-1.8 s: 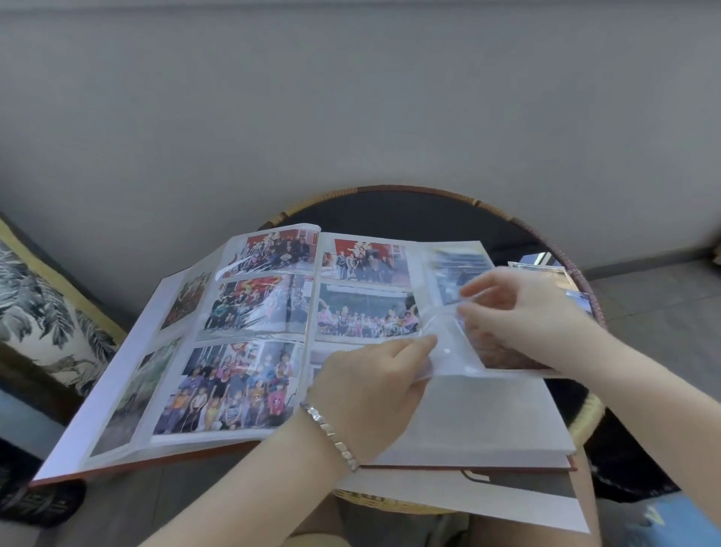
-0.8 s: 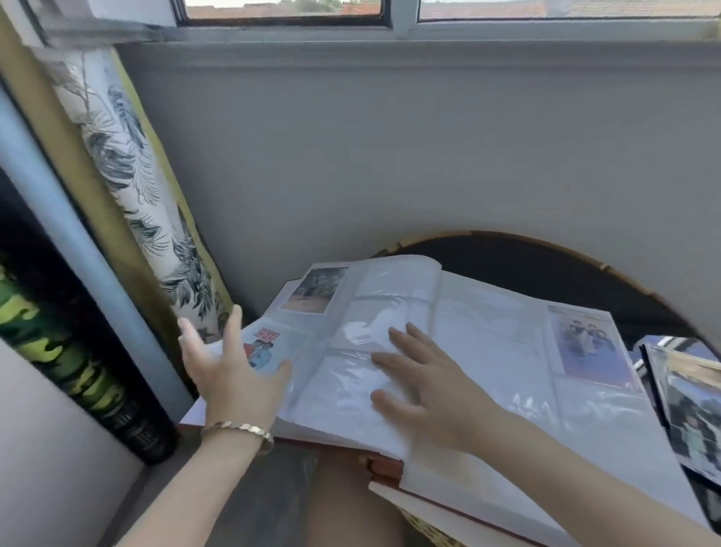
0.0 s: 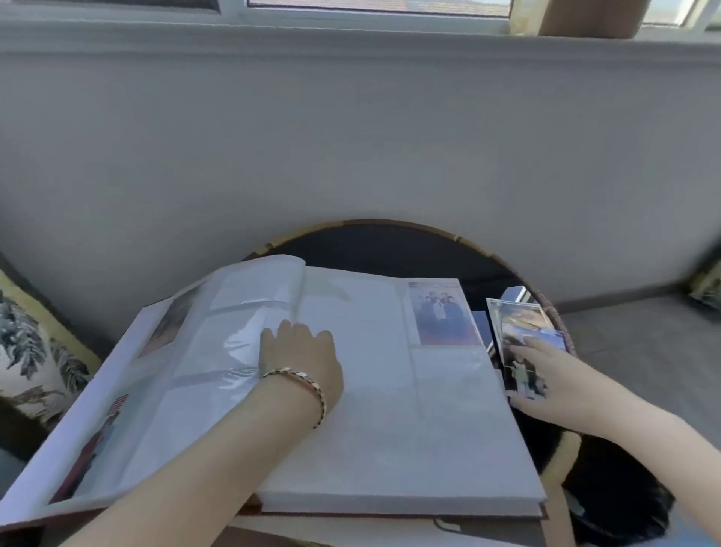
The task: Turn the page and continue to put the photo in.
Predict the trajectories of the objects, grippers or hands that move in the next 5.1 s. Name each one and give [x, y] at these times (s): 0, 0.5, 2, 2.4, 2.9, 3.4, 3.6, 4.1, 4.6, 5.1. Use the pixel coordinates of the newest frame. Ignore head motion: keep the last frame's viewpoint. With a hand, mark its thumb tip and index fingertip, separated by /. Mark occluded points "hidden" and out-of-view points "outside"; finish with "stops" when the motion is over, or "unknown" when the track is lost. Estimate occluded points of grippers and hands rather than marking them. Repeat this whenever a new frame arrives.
photo of two children by a car: [535, 363] [555, 360] [399, 397] [428, 407] [454, 413] [475, 424] [480, 418] [489, 423] [492, 419] [497, 418]
left hand: [327, 346]/[320, 330] [444, 326]/[442, 335] [357, 367]/[387, 357] [393, 365]/[400, 345] [400, 393]/[404, 389] [421, 417]/[417, 401] [429, 422]/[429, 403] [452, 405]/[432, 380] [457, 397]/[462, 409] [455, 397]/[464, 411]
right hand: [498, 394]/[494, 344] [558, 348]/[544, 352] [437, 410]/[427, 367] [456, 412]/[445, 369] [485, 414]/[472, 379] [487, 416]/[476, 380] [486, 417]/[475, 381] [489, 417]/[478, 379] [488, 416]/[477, 378] [497, 405]/[490, 377]

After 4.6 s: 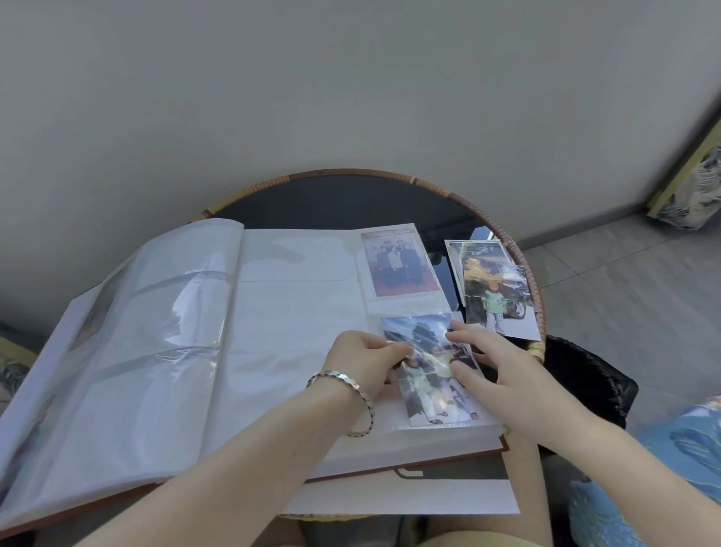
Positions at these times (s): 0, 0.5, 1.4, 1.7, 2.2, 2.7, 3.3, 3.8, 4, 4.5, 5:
mostly empty plastic album page: [344, 336] [344, 336] [307, 345] stops
photo of one child in a green shirt: [499, 299] [499, 299] [499, 299] [494, 294] [450, 260] [409, 255] [377, 250] [357, 244] [355, 242] [344, 231] [331, 243]
left hand: [413, 346]/[418, 358] [411, 347]/[419, 360] [312, 312]/[287, 250] [326, 314]/[316, 270] [352, 271]/[318, 245] [329, 269]/[322, 274] [323, 268]/[321, 275] [325, 264]/[321, 272] [323, 263]/[319, 271] [317, 260]/[316, 267] [327, 253]/[319, 268]
right hand: [445, 360]/[434, 324] [453, 349]/[445, 321] [439, 319]/[440, 271] [497, 328]/[486, 306] [476, 282]/[449, 268] [427, 264]/[448, 223] [416, 230]/[417, 238] [391, 224]/[377, 235] [387, 224]/[375, 221] [382, 219]/[375, 222] [370, 250]/[365, 262]

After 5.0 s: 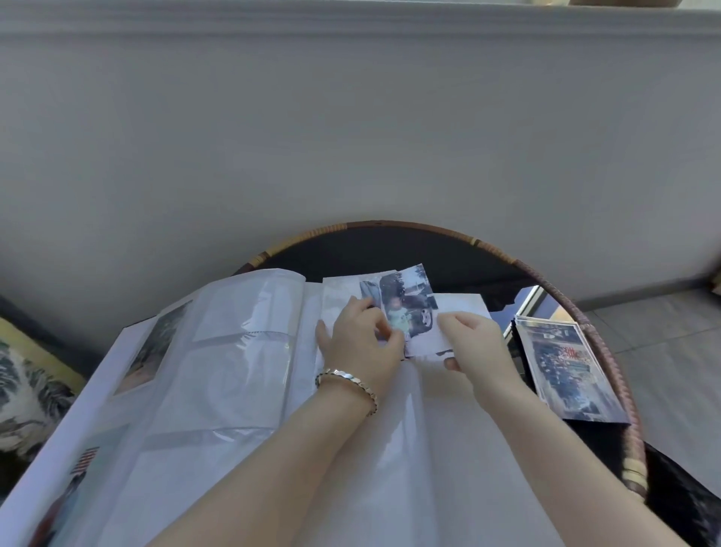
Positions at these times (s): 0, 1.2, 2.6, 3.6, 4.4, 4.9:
mostly empty plastic album page: [355, 417] [377, 409] [388, 382] stops
photo of one child in a green shirt: [403, 316] [378, 321] hidden hidden hidden hidden
photo of a large group in dark clothes: [571, 370] [571, 370] [601, 324] [246, 318] [229, 278] [228, 286]
left hand: [394, 323]/[388, 342] [343, 288]/[363, 299] [518, 341]/[482, 314] [219, 336]/[193, 327] [219, 332]/[196, 326] [221, 328]/[200, 308]
right hand: [440, 325]/[435, 338] [407, 310]/[406, 315] [634, 345]/[615, 328] [291, 303]/[285, 282] [269, 265]/[256, 261] [271, 284]/[267, 283]

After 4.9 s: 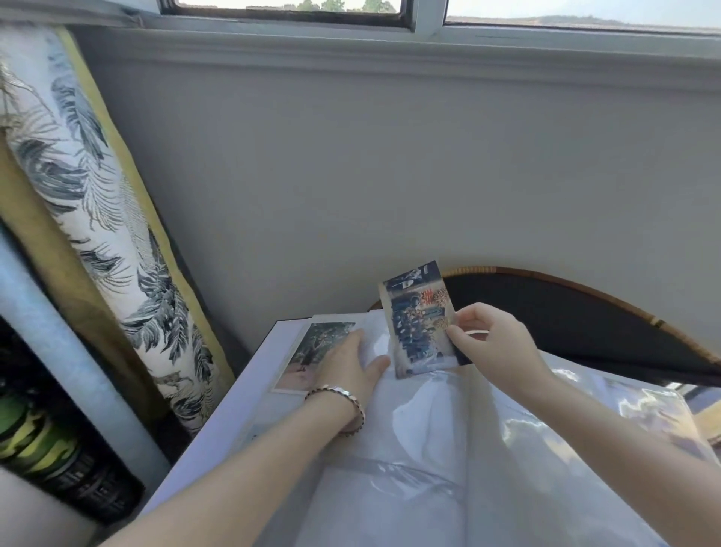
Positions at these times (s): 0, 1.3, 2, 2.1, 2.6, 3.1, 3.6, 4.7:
plastic album page with group photos: [366, 445] [366, 445] [366, 445] [366, 445] [366, 445] [366, 445] [378, 407] [375, 432]
photo of a large group in dark clothes: [421, 319] [363, 241] [331, 311] [337, 309] [352, 328] [376, 325] [406, 288] [408, 288]
left hand: [384, 353]/[360, 325] [370, 342]/[374, 339] [366, 337]/[362, 344] [364, 340]/[357, 346] [328, 317]/[322, 314] [339, 308]/[347, 306] [374, 243]/[380, 271] [381, 295]/[376, 321]
right hand: [448, 324]/[446, 322] [381, 261]/[386, 253] [355, 306]/[350, 303] [361, 306]/[355, 307] [366, 296]/[356, 287] [404, 360]/[429, 314] [387, 250]/[382, 232] [406, 222]/[384, 229]

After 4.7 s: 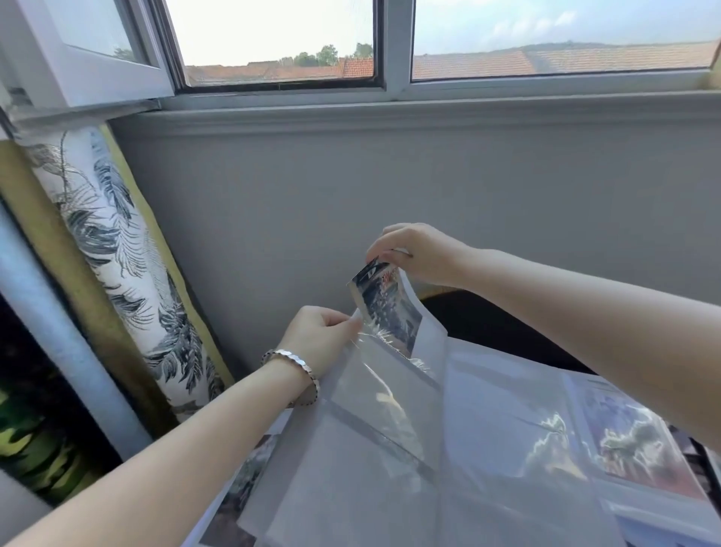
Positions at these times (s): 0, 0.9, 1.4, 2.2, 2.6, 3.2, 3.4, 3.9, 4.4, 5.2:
plastic album page with group photos: [355, 423] [358, 429] [357, 429] [361, 426] [362, 427] [357, 430] [365, 431] [412, 448] [496, 444] [343, 461]
photo of a large group in dark clothes: [386, 307] [403, 323] [403, 325] [411, 332] [414, 335] [411, 333] [418, 333] hidden hidden [402, 353]
left hand: [361, 314]/[359, 336] [371, 304]/[358, 335] [364, 306]/[361, 335] [367, 309]/[367, 332] [371, 311]/[362, 327] [362, 310]/[350, 337] [381, 308]/[378, 312] [448, 336]/[424, 343] [474, 369]/[455, 362] [429, 424]/[426, 378]
right hand: [379, 252]/[362, 259] [396, 281]/[380, 283] [407, 285]/[382, 282] [387, 293]/[377, 289] [386, 304]/[379, 305] [382, 300]/[373, 292] [428, 327]/[408, 314] [417, 316]/[417, 296] [499, 327]/[479, 315] [491, 427]/[473, 414]

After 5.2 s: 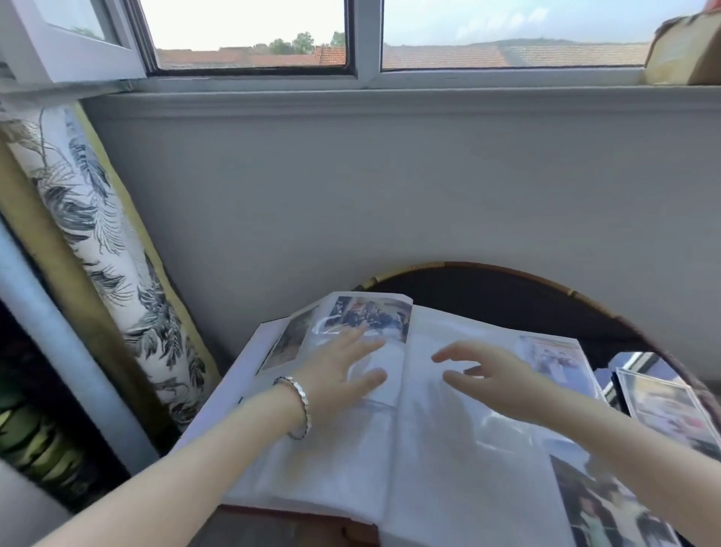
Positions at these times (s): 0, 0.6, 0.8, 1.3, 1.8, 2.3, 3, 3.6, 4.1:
white-bordered family photo: [669, 412] [669, 412] [691, 429] [580, 372] [359, 337] [251, 356] [269, 377] [321, 369] [330, 370]
left hand: [391, 370]/[390, 335] [477, 389]/[471, 352] [485, 392]/[474, 373] [489, 335]/[484, 347] [341, 334]/[330, 326] [232, 357]/[218, 354] [255, 386]/[247, 381] [288, 362]/[291, 370] [297, 359]/[296, 357]
right hand: [443, 370]/[428, 360] [678, 490]/[668, 421] [685, 469]/[676, 436] [626, 394]/[601, 379] [408, 348]/[416, 317] [342, 356]/[345, 344] [342, 356]/[342, 344] [372, 345]/[368, 332] [377, 358]/[378, 334]

